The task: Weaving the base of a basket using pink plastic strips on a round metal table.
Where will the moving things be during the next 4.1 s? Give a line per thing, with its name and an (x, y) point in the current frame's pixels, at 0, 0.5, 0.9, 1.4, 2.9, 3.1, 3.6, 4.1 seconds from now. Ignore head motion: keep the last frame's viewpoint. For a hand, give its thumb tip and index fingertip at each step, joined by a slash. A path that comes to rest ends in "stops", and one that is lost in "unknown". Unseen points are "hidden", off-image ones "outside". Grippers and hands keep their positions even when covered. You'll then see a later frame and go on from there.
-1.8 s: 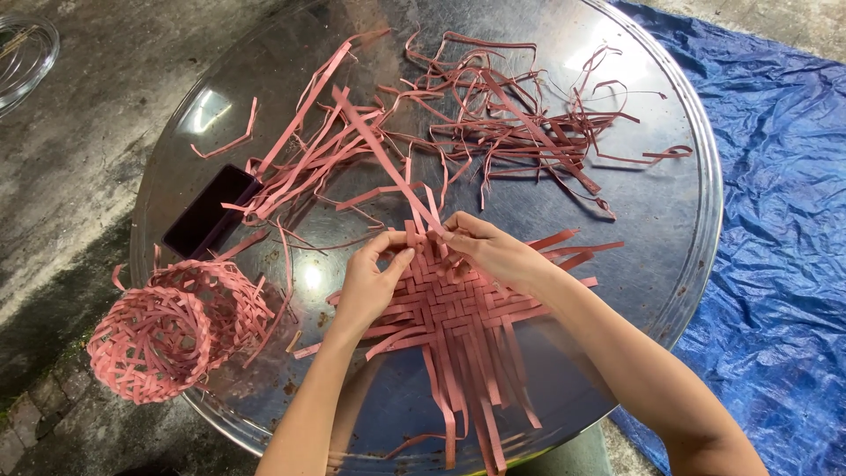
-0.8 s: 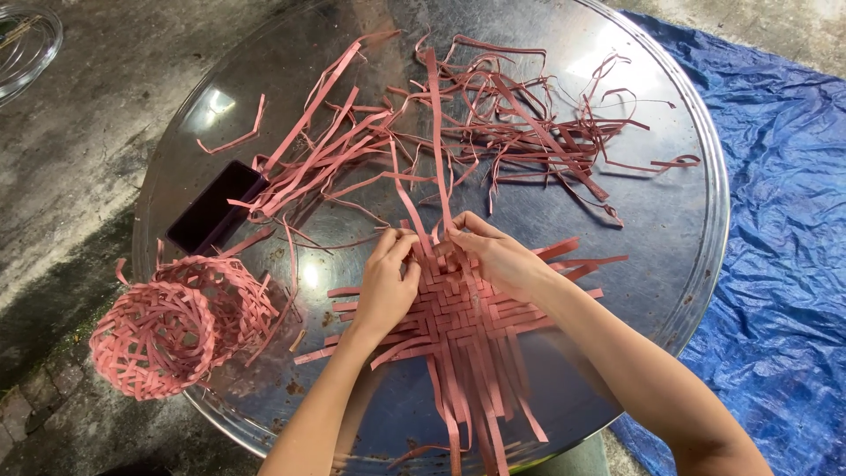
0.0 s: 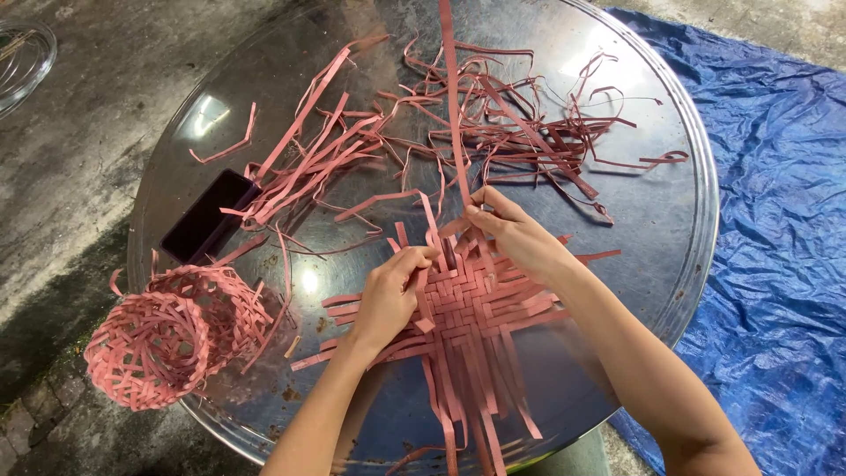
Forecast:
long pink plastic strip: (453, 112) (403, 145) (381, 170) (367, 160) (408, 145) (411, 145) (407, 140) (415, 252)
left hand: (425, 268)/(433, 270) (426, 266)/(433, 262) (427, 282)/(434, 275) (443, 286)/(434, 251) (434, 265)/(441, 268) (431, 266)/(439, 269) (429, 264)/(439, 270) (437, 270)/(445, 272)
right hand: (467, 208)/(462, 218) (466, 224)/(466, 224) (463, 235)/(459, 238) (451, 233)/(454, 236) (472, 223)/(469, 225) (464, 222)/(459, 224) (474, 218)/(469, 222) (466, 240)/(456, 243)

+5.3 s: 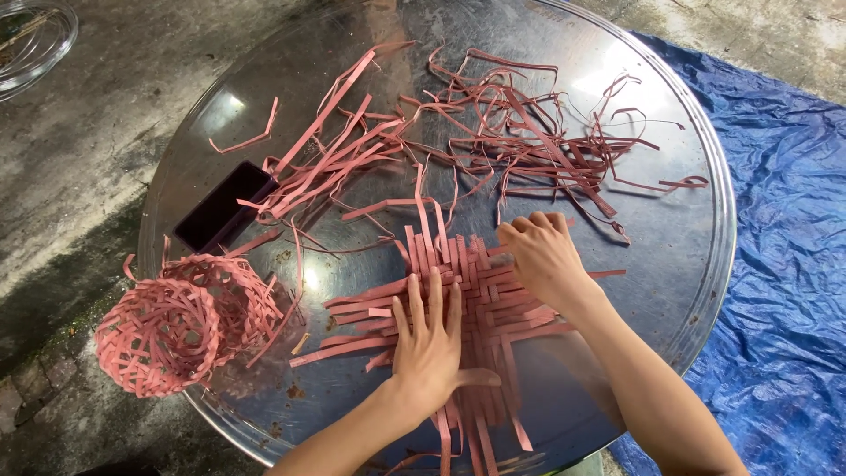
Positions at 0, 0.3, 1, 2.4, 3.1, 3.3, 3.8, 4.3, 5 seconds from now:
left hand: (503, 383)/(453, 283) (502, 383)/(449, 279) (478, 348)/(427, 258) (464, 347)/(435, 272) (466, 348)/(435, 273) (466, 347)/(435, 269) (469, 349)/(448, 279) (436, 306)/(437, 272) (421, 340)/(408, 286)
right hand: (530, 250)/(512, 250) (526, 258)/(507, 257) (474, 305)/(465, 258) (471, 311)/(479, 272) (470, 310)/(477, 273) (468, 299)/(476, 273) (496, 280)/(492, 289) (487, 284)/(488, 286) (475, 313)/(480, 272)

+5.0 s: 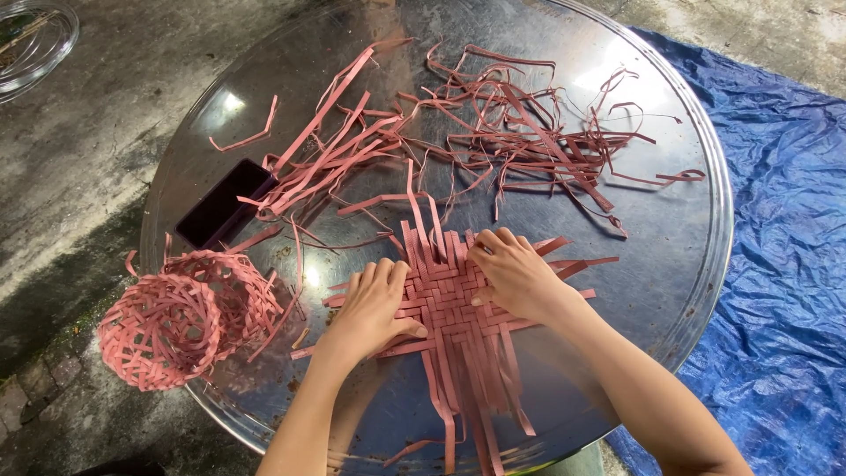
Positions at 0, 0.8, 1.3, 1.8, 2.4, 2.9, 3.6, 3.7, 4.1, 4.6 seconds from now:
woven pink basket base: (451, 295) (450, 294) (446, 298) (448, 297) (447, 295) (451, 300) (455, 309) (455, 308) (451, 312) (448, 318)
left hand: (420, 333)/(406, 281) (423, 333)/(404, 282) (402, 295)/(404, 280) (400, 294)/(403, 282) (413, 274)/(388, 233) (414, 282)/(413, 272) (415, 288)/(411, 275) (418, 287)/(412, 273) (412, 254)/(416, 230) (422, 253)/(413, 242)
right hand: (473, 307)/(478, 266) (471, 306)/(481, 268) (473, 305)/(480, 270) (473, 303)/(478, 266) (456, 282)/(452, 256) (453, 254)/(468, 217) (453, 259)/(459, 251) (446, 249)/(457, 249) (442, 254)/(442, 255) (424, 269)/(423, 247)

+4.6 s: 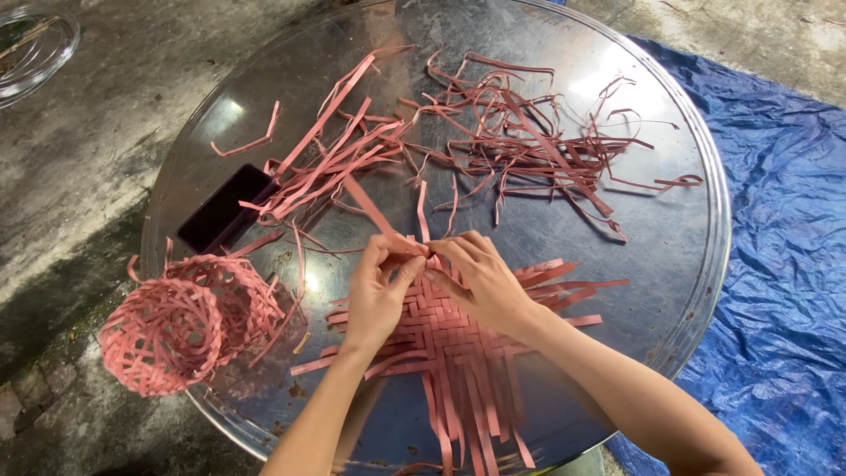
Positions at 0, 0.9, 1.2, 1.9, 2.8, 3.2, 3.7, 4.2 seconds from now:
woven pink basket base: (451, 323) (451, 322) (453, 322) (466, 322) (467, 313) (463, 319) (453, 325) (460, 318)
left hand: (424, 258)/(416, 247) (419, 266)/(419, 259) (431, 273)/(436, 274) (434, 267)/(447, 254) (446, 278)/(441, 234) (436, 279)/(439, 250) (437, 277)/(440, 265) (385, 237)/(447, 238)
right hand: (426, 274)/(425, 252) (434, 268)/(427, 263) (440, 263)/(434, 262) (449, 254)/(440, 257) (469, 230)/(459, 236) (451, 262)/(453, 262) (438, 284)/(443, 286) (454, 250)/(457, 236)

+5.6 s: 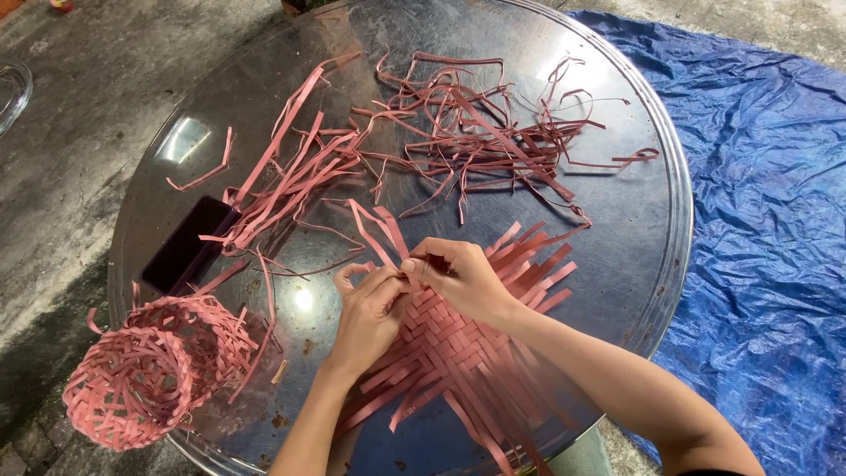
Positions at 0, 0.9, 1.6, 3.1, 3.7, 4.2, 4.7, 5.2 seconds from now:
woven pink basket base: (447, 336) (434, 341) (436, 339) (445, 342) (440, 337) (461, 321) (461, 321) (421, 314)
left hand: (414, 292)/(413, 296) (387, 283)/(381, 300) (385, 274)/(383, 278) (405, 295)/(411, 298) (404, 288)/(413, 286) (416, 327)/(381, 302) (404, 320)/(402, 319) (355, 303)/(361, 296)
right hand: (403, 263)/(408, 275) (401, 290)/(404, 290) (405, 292)/(411, 289) (403, 287)/(407, 280) (407, 268)/(410, 281) (442, 214)/(436, 217) (454, 263)/(458, 235) (436, 255)/(436, 246)

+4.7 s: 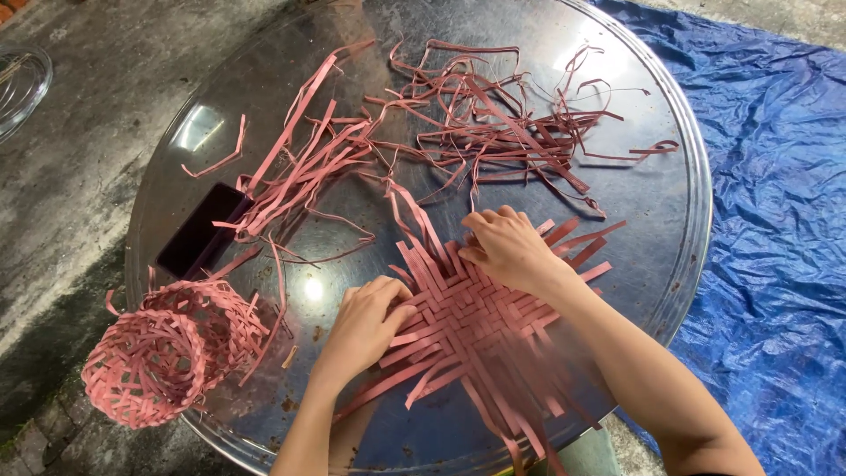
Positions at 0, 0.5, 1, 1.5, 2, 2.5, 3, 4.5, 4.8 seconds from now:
woven pink basket base: (471, 313) (429, 305) (434, 305) (447, 300) (446, 300) (445, 301) stops
long pink plastic strip: (305, 156) (305, 156) (305, 156) (305, 156) (305, 156) (305, 156) (305, 156) (327, 108) (509, 131)
left hand: (414, 310)/(412, 309) (366, 292)/(371, 285) (378, 282)/(382, 277) (461, 336)/(425, 266) (461, 336)/(427, 272) (461, 335)/(426, 273) (431, 307)/(409, 261) (290, 230)/(295, 207) (433, 285)/(450, 255)
right hand: (465, 255)/(470, 226) (448, 246)/(448, 237) (457, 242)/(455, 232) (471, 295)/(468, 270) (466, 299)/(463, 263) (462, 301)/(458, 260) (462, 300)/(462, 261) (451, 284)/(457, 259) (460, 200)/(440, 205)

